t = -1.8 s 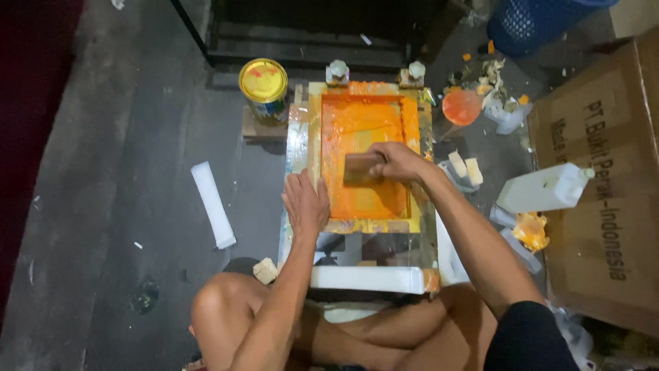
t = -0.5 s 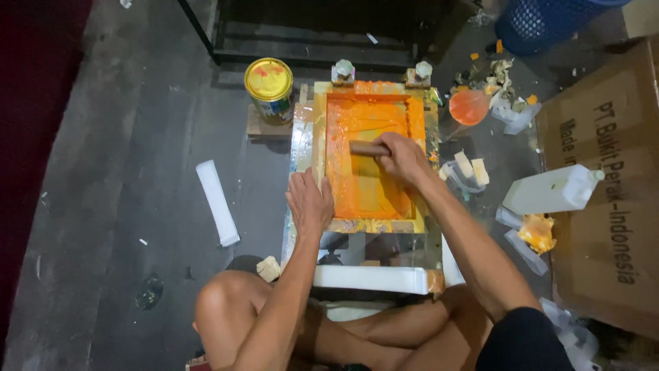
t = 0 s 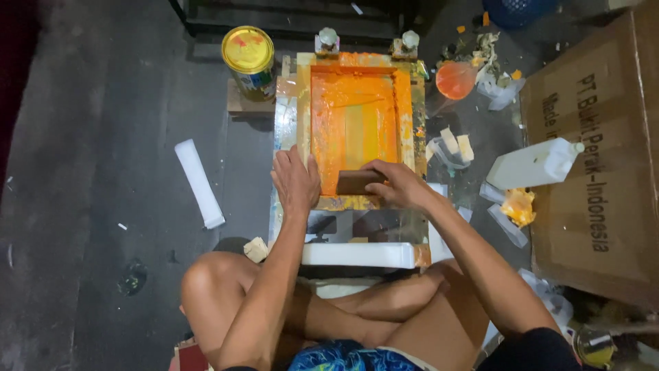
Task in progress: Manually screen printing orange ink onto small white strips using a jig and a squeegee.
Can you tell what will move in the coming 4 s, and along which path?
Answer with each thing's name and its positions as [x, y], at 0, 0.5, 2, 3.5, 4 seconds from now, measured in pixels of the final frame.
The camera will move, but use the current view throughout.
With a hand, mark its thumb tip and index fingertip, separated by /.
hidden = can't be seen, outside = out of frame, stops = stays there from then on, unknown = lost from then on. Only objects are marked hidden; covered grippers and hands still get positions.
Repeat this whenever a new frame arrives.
wooden squeegee: [359, 181] [357, 114] [363, 182] [359, 115] [360, 184]
right hand: [370, 188]/[362, 176] [367, 122]/[363, 108] [376, 192]/[365, 180] [367, 123]/[366, 111] [376, 190]/[365, 177]

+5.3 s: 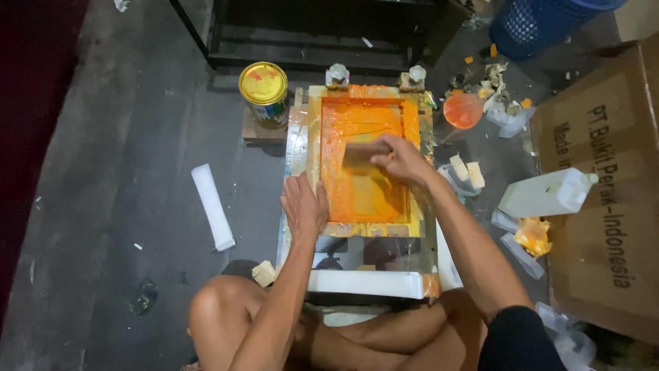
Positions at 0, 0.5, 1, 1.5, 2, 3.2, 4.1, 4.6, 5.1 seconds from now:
wooden squeegee: [367, 154] [368, 208] [418, 177] [423, 190] stops
wooden screen printing frame with orange ink: [364, 160] [364, 160] [370, 156] [376, 161] [378, 161] [375, 154] stops
translucent white strip: hidden hidden hidden hidden hidden [406, 272] [198, 205] [210, 206] [214, 205]
left hand: [321, 181]/[309, 176] [321, 180]/[308, 173] [328, 196]/[313, 183] [339, 238]/[321, 197] [342, 238]/[320, 199] [341, 234]/[312, 200] [208, 229]/[216, 225] [202, 232]/[205, 229] [204, 234]/[200, 223]
right hand: [372, 163]/[372, 149] [386, 215]/[374, 201] [415, 190]/[427, 184] [427, 208]/[438, 208] [443, 228]/[453, 229] [453, 255]/[436, 265] [224, 251]/[212, 250] [213, 225]/[217, 213] [227, 222]/[228, 213]

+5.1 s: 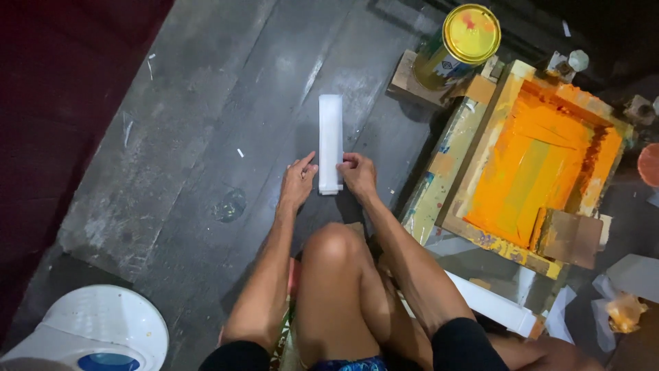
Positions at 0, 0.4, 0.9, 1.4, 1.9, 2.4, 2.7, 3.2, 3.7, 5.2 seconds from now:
translucent white strip: hidden hidden hidden hidden hidden hidden hidden [519, 325] [509, 310] [536, 291]
left hand: [315, 168]/[315, 154] [323, 173]/[321, 157] [309, 165]/[309, 147] [443, 251]/[453, 248] [468, 297]/[470, 280] [478, 290]/[481, 287] [484, 295]/[490, 289] [505, 304]/[499, 305] [490, 288]/[478, 285] [469, 313]/[484, 289]
right hand: [340, 166]/[343, 158] [340, 168]/[340, 160] [357, 165]/[358, 158] [526, 318]/[527, 309] [508, 317]/[531, 307] [510, 318]/[533, 308] [510, 321]/[534, 309] [530, 334]/[549, 324] [543, 326]/[551, 323] [584, 336]/[560, 334]

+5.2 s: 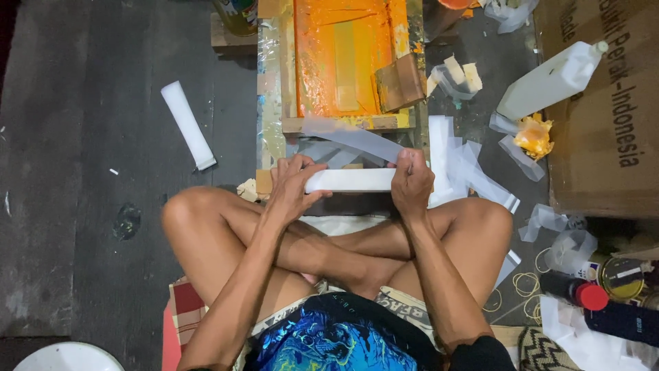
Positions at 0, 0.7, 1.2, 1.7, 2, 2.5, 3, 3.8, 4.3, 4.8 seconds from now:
wooden screen printing frame with orange ink: [348, 56] [347, 49] [354, 21] [350, 3] outside [351, 9] [348, 47] [346, 48] [336, 48] [336, 48]
translucent white strip: [352, 139] [369, 165] [359, 118] [348, 100] [348, 97] [347, 103] hidden hidden hidden hidden
left hand: [327, 193]/[327, 167] [293, 135]/[287, 116] [297, 93]/[275, 70] [289, 64]/[264, 44] [286, 58]/[262, 38] [291, 76]/[267, 55] [300, 134]/[284, 119] [292, 116]/[286, 113] [296, 113]/[283, 105] [299, 83]/[281, 79]
right hand: [405, 151]/[397, 164] [426, 156]/[413, 154] [384, 151]/[383, 143] [347, 156]/[346, 140] [345, 155]/[345, 137] [347, 154]/[343, 138] [357, 158]/[352, 145] [366, 152]/[360, 139] [367, 153]/[362, 140] [401, 102]/[432, 73]

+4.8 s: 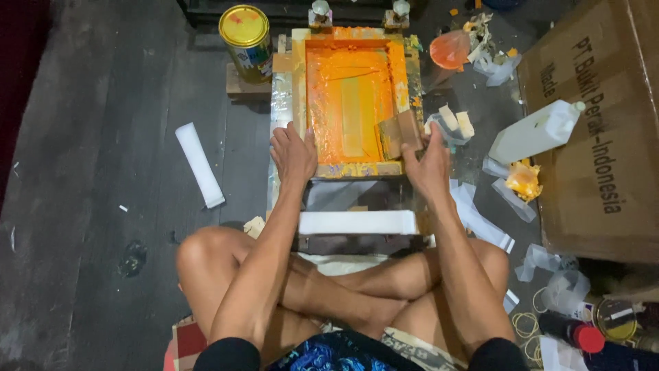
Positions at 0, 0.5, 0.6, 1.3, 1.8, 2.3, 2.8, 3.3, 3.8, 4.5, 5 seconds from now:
wooden squeegee: [401, 134] [360, 92] [346, 92] [395, 133] [395, 133] [395, 133] [395, 133] [395, 133] [343, 81] [343, 161] [338, 78]
left hand: [310, 129]/[292, 124] [300, 117]/[290, 114] [299, 115]/[288, 113] [302, 128]/[291, 123] [291, 124]/[284, 119] [291, 123]/[284, 120] [292, 122]/[285, 118] [295, 122]/[285, 117] [301, 129]/[283, 119] [303, 132]/[288, 123] [300, 126]/[284, 117]
right hand: [405, 149]/[432, 124] [364, 111]/[366, 95] [353, 110]/[349, 96] [432, 129]/[433, 127] [473, 133]/[467, 123] [464, 133]/[460, 123] [472, 129]/[465, 115] [417, 116]/[422, 110] [347, 93]/[351, 83] [355, 168]/[349, 158] [350, 86]/[346, 77]

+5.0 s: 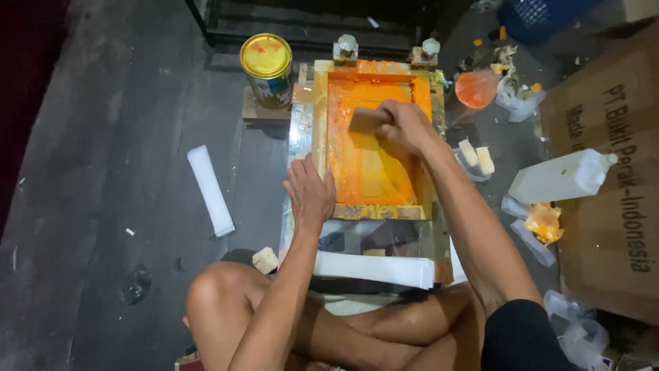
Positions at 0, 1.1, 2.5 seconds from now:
wooden squeegee: [371, 121] [381, 194] [391, 178]
left hand: [329, 169]/[312, 157] [332, 192]/[319, 193] [336, 199]/[321, 197]
right hand: [383, 129]/[379, 120] [385, 195]/[390, 190] [398, 192]/[398, 180]

